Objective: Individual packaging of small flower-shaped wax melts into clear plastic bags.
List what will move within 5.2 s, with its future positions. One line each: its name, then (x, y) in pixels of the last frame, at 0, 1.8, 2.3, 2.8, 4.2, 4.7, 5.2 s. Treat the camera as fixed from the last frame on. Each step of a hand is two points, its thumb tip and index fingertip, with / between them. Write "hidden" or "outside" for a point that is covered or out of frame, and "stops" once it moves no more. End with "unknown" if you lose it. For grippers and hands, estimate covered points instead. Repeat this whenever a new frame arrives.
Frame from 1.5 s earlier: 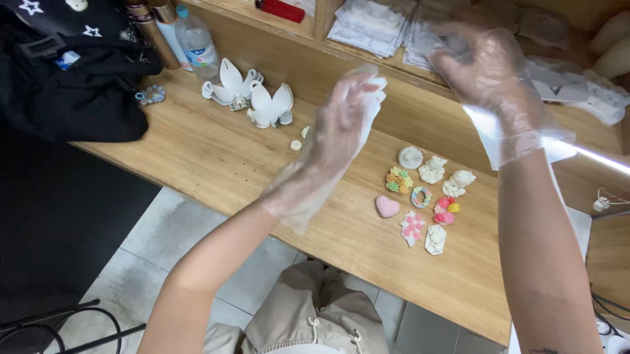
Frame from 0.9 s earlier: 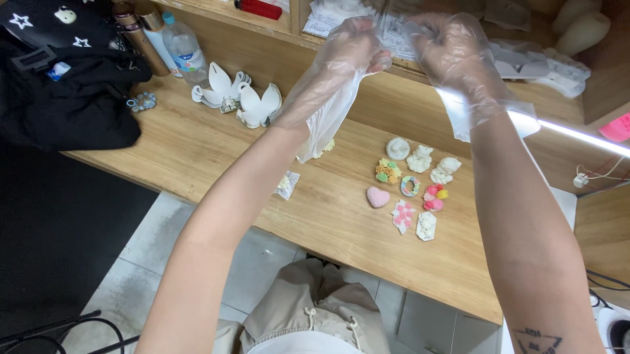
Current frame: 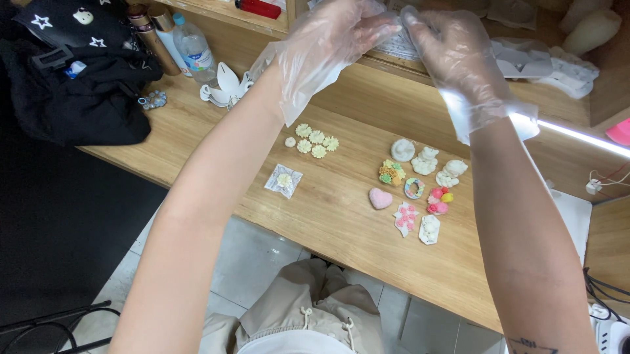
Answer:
clear plastic bag with printed doodles: hidden hidden hidden hidden (345, 145) (339, 162) (356, 160)
right hand: (407, 25)/(414, 21) (422, 29)/(422, 20) (416, 24)/(419, 18) outside (458, 41)/(456, 42) (357, 161)/(361, 137) (381, 166)/(389, 150)

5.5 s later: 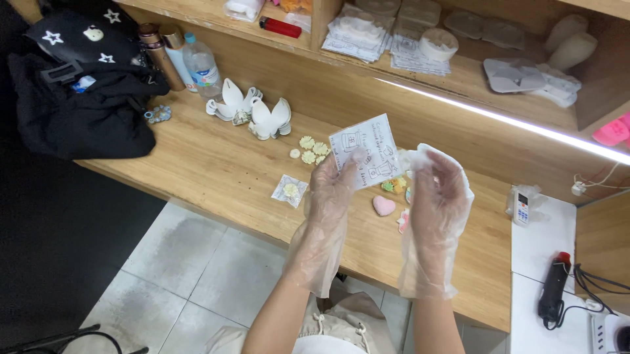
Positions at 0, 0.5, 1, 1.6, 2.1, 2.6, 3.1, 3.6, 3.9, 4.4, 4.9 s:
clear plastic bag with printed doodles: (365, 152) (372, 136) (360, 177) (254, 156) (240, 168) (304, 173) (292, 173) (295, 173) (297, 175) (307, 156) (297, 167)
left hand: (359, 158)/(363, 147) (370, 148)/(378, 137) (354, 183)/(361, 174) (250, 165)/(245, 155) (234, 173)/(230, 167) (302, 173)/(301, 167) (288, 173)/(287, 166) (290, 173)/(290, 168) (291, 176)/(290, 168) (303, 159)/(303, 154) (292, 168)/(290, 161)
right hand: (418, 166)/(426, 152) (391, 159)/(402, 134) (380, 184)/(392, 162) (552, 218)/(564, 204) (532, 227)/(512, 197) (499, 199)/(467, 178) outside outside (512, 195)/(549, 169) (505, 216)/(543, 206) (532, 196)/(574, 171)

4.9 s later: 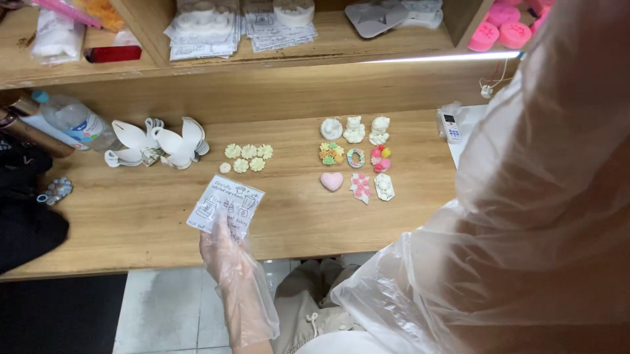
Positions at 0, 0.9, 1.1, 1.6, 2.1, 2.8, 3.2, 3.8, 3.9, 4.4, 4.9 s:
clear plastic bag with printed doodles: (225, 207) (233, 223) (221, 227) (248, 215) (286, 220) (291, 233) (298, 232) (278, 214) (278, 214) (292, 224) (286, 217)
left hand: (220, 213)/(216, 204) (225, 229)/(222, 221) (214, 233)/(208, 224) (241, 222)/(237, 214) (286, 227)/(288, 216) (295, 234)/(294, 223) (294, 245)/(287, 236) (286, 226)/(278, 211) (288, 226)/(278, 211) (302, 233)/(294, 219) (273, 226)/(278, 213)
right hand: (439, 130)/(461, 87) (597, 305)/(559, 46) (577, 184)/(514, 86) (342, 199)/(336, 183) (325, 230)/(328, 210) (317, 229)/(315, 209) (328, 229)/(329, 228) (330, 210)/(326, 195) (319, 218)/(317, 199) (318, 223)/(317, 208) (333, 205)/(332, 195)

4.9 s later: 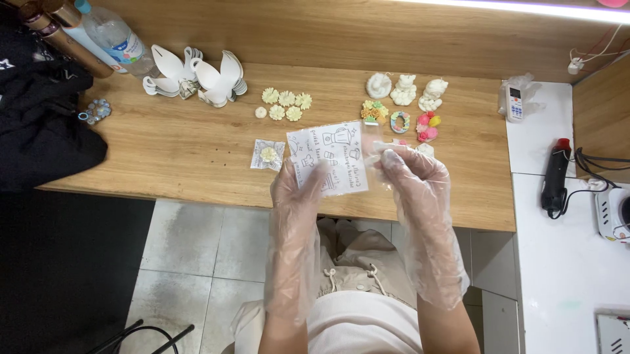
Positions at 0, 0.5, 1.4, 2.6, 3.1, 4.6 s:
clear plastic bag with printed doodles: (328, 159) (335, 153) (333, 138) (333, 164) (340, 166) (328, 169)
left hand: (313, 165)/(320, 154) (322, 160)/(288, 146) (327, 160)/(328, 146) (326, 161)/(320, 126) (334, 168)/(324, 130) (311, 158)/(319, 146)
right hand: (384, 159)/(383, 148) (374, 167)/(375, 146) (350, 180)/(346, 165) (356, 172)/(362, 146) (366, 171)/(368, 160) (347, 167)/(346, 156)

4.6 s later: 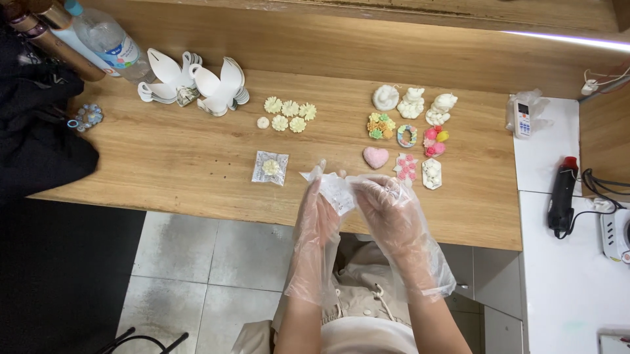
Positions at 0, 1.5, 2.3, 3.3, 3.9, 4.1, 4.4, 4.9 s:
clear plastic bag with printed doodles: (334, 192) (272, 191) (291, 175) (328, 199) (335, 198) (339, 203) (339, 200) (336, 198)
cream flower-shaped wax melt: (307, 111) (300, 107) (373, 175) (342, 249) (346, 237) (349, 239) (342, 231) (341, 227)
left hand: (315, 177)/(322, 162) (245, 186)/(267, 178) (260, 166)/(283, 155) (293, 175)/(321, 169) (299, 177)/(329, 166) (298, 179)/(330, 165) (297, 182)/(325, 170) (300, 181)/(317, 174)
right hand: (356, 195)/(355, 184) (308, 107)/(310, 102) (386, 174)/(377, 173) (337, 264)/(344, 234) (344, 252)/(356, 224) (345, 253)/(358, 224) (348, 247)/(362, 213) (358, 243)/(361, 207)

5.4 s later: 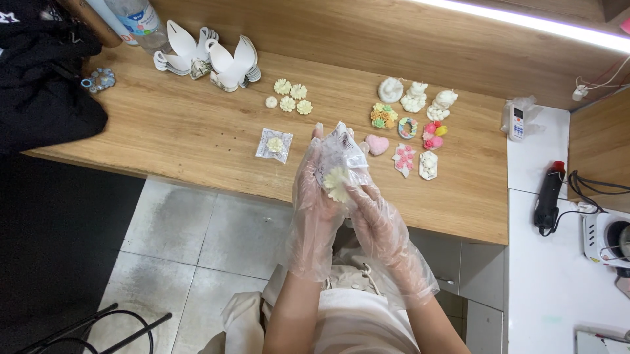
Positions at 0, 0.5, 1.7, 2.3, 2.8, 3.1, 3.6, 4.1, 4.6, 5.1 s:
clear plastic bag with printed doodles: (342, 160) (342, 167) (342, 148) (343, 153) (362, 177) (377, 175) (374, 192) (368, 206) (371, 208) (363, 211)
cream flower-shaped wax melt: (338, 183) (340, 180) (343, 149) (342, 151) (361, 169) hidden hidden hidden hidden hidden
left hand: (310, 144)/(321, 127) (320, 156)/(332, 144) (337, 154)/(345, 145) (334, 158)/(339, 149) (350, 176)/(352, 161) (334, 169)/(329, 138) (351, 185)/(358, 167) (340, 189)/(348, 174) (362, 197)/(359, 189) (355, 196)/(352, 192)
right hand: (360, 210)/(352, 182) (350, 203)/(362, 180) (353, 196)/(354, 170) (361, 212)/(364, 184) (389, 194)/(381, 175) (399, 175)/(401, 171) (393, 173)/(390, 160) (401, 189)/(395, 179) (398, 193)/(394, 187) (380, 195)/(381, 190)

